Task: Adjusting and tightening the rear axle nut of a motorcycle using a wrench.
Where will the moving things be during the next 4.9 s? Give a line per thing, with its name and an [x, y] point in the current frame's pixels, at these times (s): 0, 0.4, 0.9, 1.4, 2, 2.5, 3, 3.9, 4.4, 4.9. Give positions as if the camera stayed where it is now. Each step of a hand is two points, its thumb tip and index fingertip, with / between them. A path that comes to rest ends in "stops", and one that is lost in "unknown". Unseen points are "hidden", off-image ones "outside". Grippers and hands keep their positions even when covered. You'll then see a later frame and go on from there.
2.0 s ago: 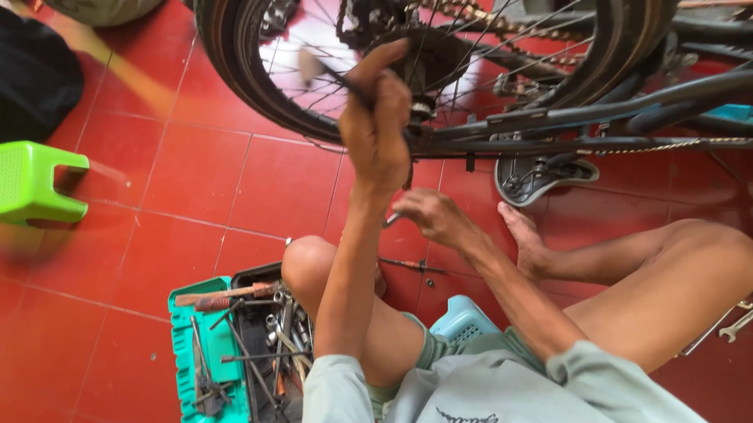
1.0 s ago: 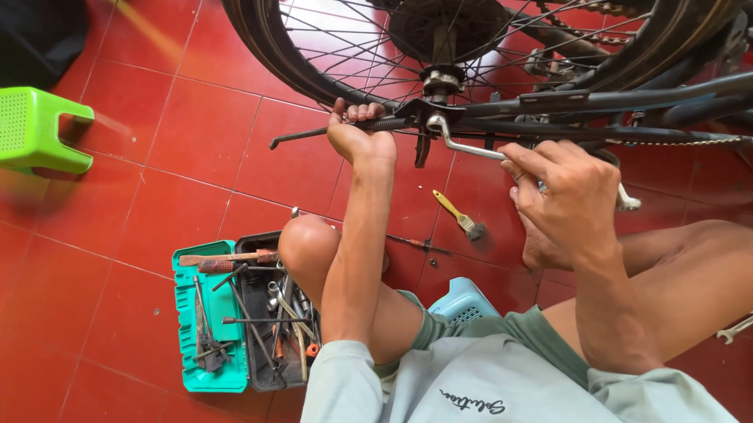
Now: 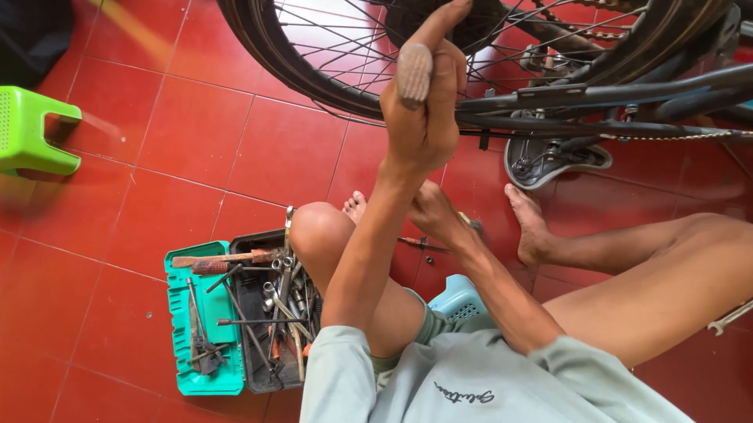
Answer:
silver offset ring wrench: [477, 162] [517, 168] [518, 156] [428, 154] [430, 189] [526, 157] [504, 153] [386, 196] [520, 156] [482, 149]
black kickstand with spring: [418, 94] [309, 103] [343, 136] [306, 114] [398, 60] [326, 126] [347, 140] [482, 53] [323, 121] [330, 135]
left hand: [439, 57]/[451, 8] [311, 80]/[303, 57] [349, 114]/[348, 124] [310, 90]/[310, 73] [417, 57]/[446, 67] [316, 95]/[321, 101] [345, 122]/[350, 117] [500, 42]/[519, 4] [315, 102]/[313, 90] [325, 118]/[326, 105]
right hand: [410, 189]/[406, 196] [507, 166]/[494, 153] [511, 155]/[493, 146] [424, 166]/[418, 162] [428, 197]/[420, 191] [508, 153]/[497, 140] [487, 153]/[484, 146] [416, 199]/[420, 206] [500, 152]/[492, 145] [473, 150]/[469, 145]

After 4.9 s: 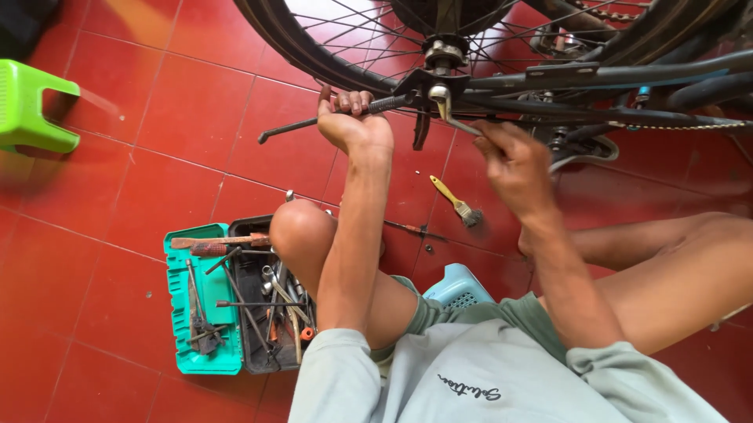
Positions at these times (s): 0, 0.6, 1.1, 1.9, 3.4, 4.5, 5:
silver offset ring wrench: [487, 135] [371, 134] [455, 201] [547, 129] [447, 186] [504, 134] [390, 130]
black kickstand with spring: [332, 118] [316, 49] [312, 43] [301, 69] [437, 36] [342, 117] [341, 111]
left hand: [327, 99]/[329, 86] [358, 32]/[363, 7] [362, 34]/[372, 12] [306, 44]/[301, 24] [458, 22]/[456, 42] [348, 103]/[337, 90] [339, 88]/[331, 75]
right hand: [478, 136]/[474, 130] [385, 140]/[396, 141] [469, 213]/[449, 195] [525, 132]/[496, 118] [460, 202]/[431, 180] [505, 137]/[491, 123] [390, 129]/[384, 127]

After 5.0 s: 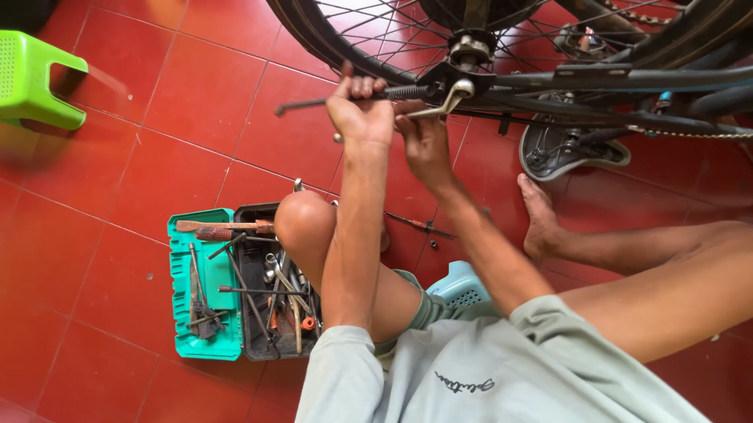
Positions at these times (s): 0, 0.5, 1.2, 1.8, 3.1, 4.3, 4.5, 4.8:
silver offset ring wrench: [402, 119] [452, 202] [567, 135] [565, 129] [493, 198] [553, 132] [547, 133] [547, 131]
black kickstand with spring: [353, 98] [376, 35] [330, 73] [346, 117] [534, 39] [337, 103] stops
left hand: [351, 74]/[345, 60] [380, 7]/[377, 3] [323, 42]/[316, 25] [344, 100]/[331, 82] [524, 30]/[567, 28] [332, 79]/[321, 61] stops
right hand: [402, 118]/[397, 115] [441, 206]/[433, 194] [539, 140]/[534, 135] [542, 129]/[516, 120] [466, 196]/[463, 185] [521, 124]/[517, 129] stops

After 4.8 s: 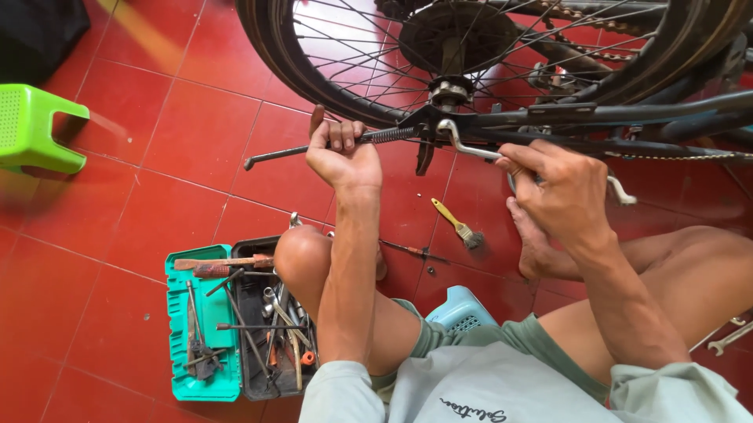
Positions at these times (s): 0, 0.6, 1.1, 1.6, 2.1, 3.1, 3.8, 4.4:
silver offset ring wrench: [532, 163] [400, 169] [481, 233] [553, 160] [504, 164] [509, 216] [534, 165] [383, 154]
black kickstand with spring: [332, 143] [332, 139] [563, 99] [328, 129] [332, 143] [566, 92] [330, 133] [328, 133]
left hand: [328, 123]/[318, 107] [326, 117]/[316, 100] [542, 98]/[593, 68] [320, 107]/[310, 87] [328, 121]/[315, 102] [544, 102]/[585, 80] [329, 112]/[319, 94] [327, 110]/[316, 92]
right hand: [504, 154]/[501, 158] [385, 178]/[376, 172] [479, 234]/[472, 227] [516, 152]/[503, 152] [491, 165]/[488, 152] [495, 214]/[489, 211] [504, 157]/[499, 153] [384, 160]/[379, 157]

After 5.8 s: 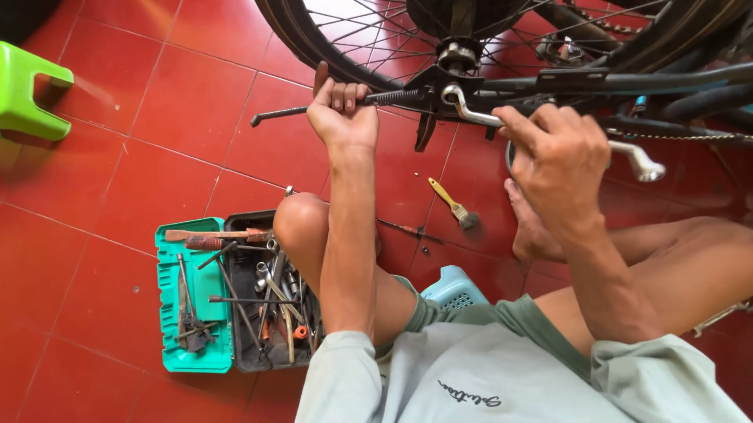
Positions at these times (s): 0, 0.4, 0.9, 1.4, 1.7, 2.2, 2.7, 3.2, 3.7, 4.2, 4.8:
silver offset ring wrench: [544, 132] [512, 129] [402, 140] [458, 204] [534, 149] [525, 131] [386, 119] [452, 184] [584, 111] [562, 128] [498, 133]
black kickstand with spring: [339, 105] [341, 107] [327, 95] [601, 86] [306, 34] [334, 104] [333, 101] [595, 30] [317, 87] [331, 105] [333, 117]
left hand: [335, 80]/[322, 62] [340, 86]/[329, 70] [326, 67]/[314, 49] [576, 89]/[632, 61] [338, 15]/[328, 39] [332, 82]/[321, 65] [328, 79]/[319, 60] [588, 30]/[581, 42] [313, 54]/[301, 26] [323, 82]/[314, 60] [325, 93]/[318, 74]
right hand: [519, 124]/[496, 114] [493, 130]/[486, 113] [397, 146]/[383, 144] [463, 214]/[462, 222] [522, 165]/[512, 141] [508, 132]/[497, 115] [384, 124]/[377, 123] [469, 192]/[470, 192] [550, 116]/[524, 111] [513, 123]/[506, 123] [476, 135]/[472, 128]

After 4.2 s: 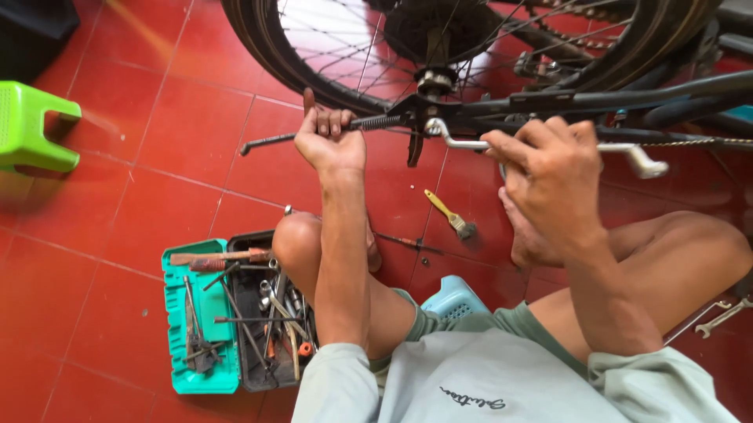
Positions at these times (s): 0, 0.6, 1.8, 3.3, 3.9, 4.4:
silver offset ring wrench: [541, 147] [484, 152] [547, 165] [452, 157] [441, 223] [504, 182]
black kickstand with spring: [325, 130] [328, 141] [326, 50] [327, 145] [293, 99] [354, 78]
left hand: [315, 110]/[307, 90] [319, 119]/[312, 102] [368, 39]/[366, 13] [316, 124]/[310, 113] [317, 74]/[301, 58] [358, 63]/[353, 65]
right hand: [494, 144]/[488, 144] [464, 154]/[459, 148] [537, 171]/[523, 159] [455, 158]/[449, 159] [429, 223]/[421, 215] [500, 186]/[498, 171]

